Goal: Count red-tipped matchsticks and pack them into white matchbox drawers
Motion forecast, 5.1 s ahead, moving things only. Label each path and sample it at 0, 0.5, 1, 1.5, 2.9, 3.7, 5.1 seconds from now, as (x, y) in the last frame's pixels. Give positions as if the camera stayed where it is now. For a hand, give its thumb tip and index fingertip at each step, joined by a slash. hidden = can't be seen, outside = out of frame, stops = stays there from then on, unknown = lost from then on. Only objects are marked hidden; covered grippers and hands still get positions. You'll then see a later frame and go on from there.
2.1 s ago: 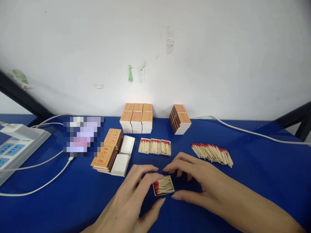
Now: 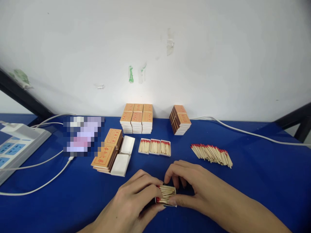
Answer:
white matchbox drawer filled with matches: (166, 195) (168, 198) (166, 199) (166, 196) (166, 191) (165, 181) (166, 183)
left hand: (162, 201)/(169, 202) (162, 201)/(166, 202) (160, 210)/(166, 193) (154, 196)/(167, 183) (147, 205)/(163, 171) (155, 197)/(154, 160) unknown
right hand: (165, 198)/(170, 192) (166, 195)/(170, 192) (165, 189)/(170, 192) (163, 183)/(174, 191) (173, 196)/(169, 189) (171, 185)/(165, 180) (169, 199)/(161, 176)

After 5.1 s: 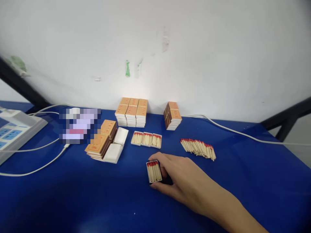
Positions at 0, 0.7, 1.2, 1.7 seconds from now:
white matchbox drawer filled with matches: (154, 172) (157, 173) (174, 144) (167, 143)
right hand: (155, 185)/(150, 165) (163, 182)/(154, 171) (172, 148)/(173, 141) (164, 147)/(164, 139)

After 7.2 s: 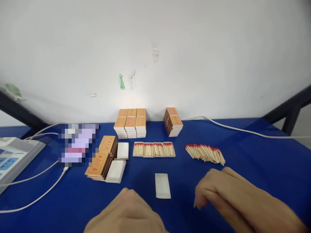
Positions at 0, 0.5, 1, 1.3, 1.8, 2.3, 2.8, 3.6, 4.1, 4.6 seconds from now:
small bunch of red-tipped matchsticks: hidden hidden hidden hidden (190, 151) (190, 151) (185, 158) (183, 165) stops

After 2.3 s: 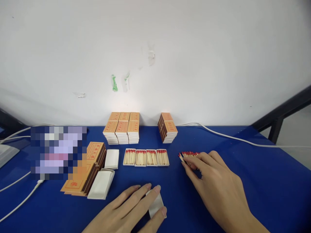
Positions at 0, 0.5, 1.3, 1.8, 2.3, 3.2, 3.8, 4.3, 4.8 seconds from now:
small bunch of red-tipped matchsticks: (183, 160) (178, 168) (176, 176) (175, 175) (175, 174) (176, 178) stops
pinch of red-tipped matchsticks: hidden hidden hidden hidden hidden (188, 161) (183, 161) (179, 174) (180, 176)
right hand: (187, 160)/(185, 162) (183, 165)/(188, 176) (182, 172)/(189, 187) (180, 169)/(187, 183) (179, 169)/(186, 183) (191, 158)/(195, 166) (187, 159)/(191, 168) (180, 171)/(187, 181) (182, 170)/(188, 181)

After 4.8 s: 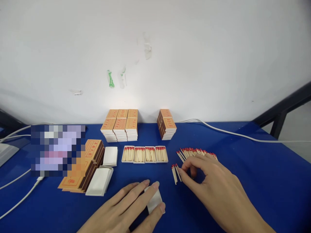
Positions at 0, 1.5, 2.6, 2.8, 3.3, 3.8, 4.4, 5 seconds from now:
pinch of red-tipped matchsticks: hidden (182, 157) (178, 158) (179, 159) (181, 168) (183, 170) (183, 171) (181, 173)
left hand: (144, 230)/(165, 209) (139, 218)/(162, 206) (141, 217)/(163, 206) (141, 218)/(163, 206) (144, 226)/(165, 206) (144, 224)/(164, 207) stops
right hand: (180, 166)/(186, 177) (187, 156)/(187, 159) (185, 157)/(188, 165) (186, 161)/(189, 169) (186, 170)/(191, 181) (188, 168)/(193, 177) (186, 162)/(193, 172) (184, 167)/(189, 177)

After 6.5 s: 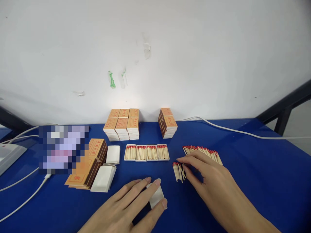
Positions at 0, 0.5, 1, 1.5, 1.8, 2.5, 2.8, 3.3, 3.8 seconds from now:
left hand: (144, 215)/(165, 202) (146, 215)/(166, 202) (147, 218)/(167, 202) (147, 223)/(167, 203) (146, 221)/(167, 202) (146, 217)/(166, 203) (146, 217)/(166, 202) (145, 214)/(166, 202) (145, 215)/(166, 203)
right hand: (186, 164)/(175, 161) (187, 162)/(175, 159) (186, 162)/(175, 159) (186, 163)/(176, 160) (184, 165)/(175, 160) (180, 173)/(172, 158) (173, 177)/(169, 158) (172, 172)/(170, 164) (174, 170)/(172, 165)

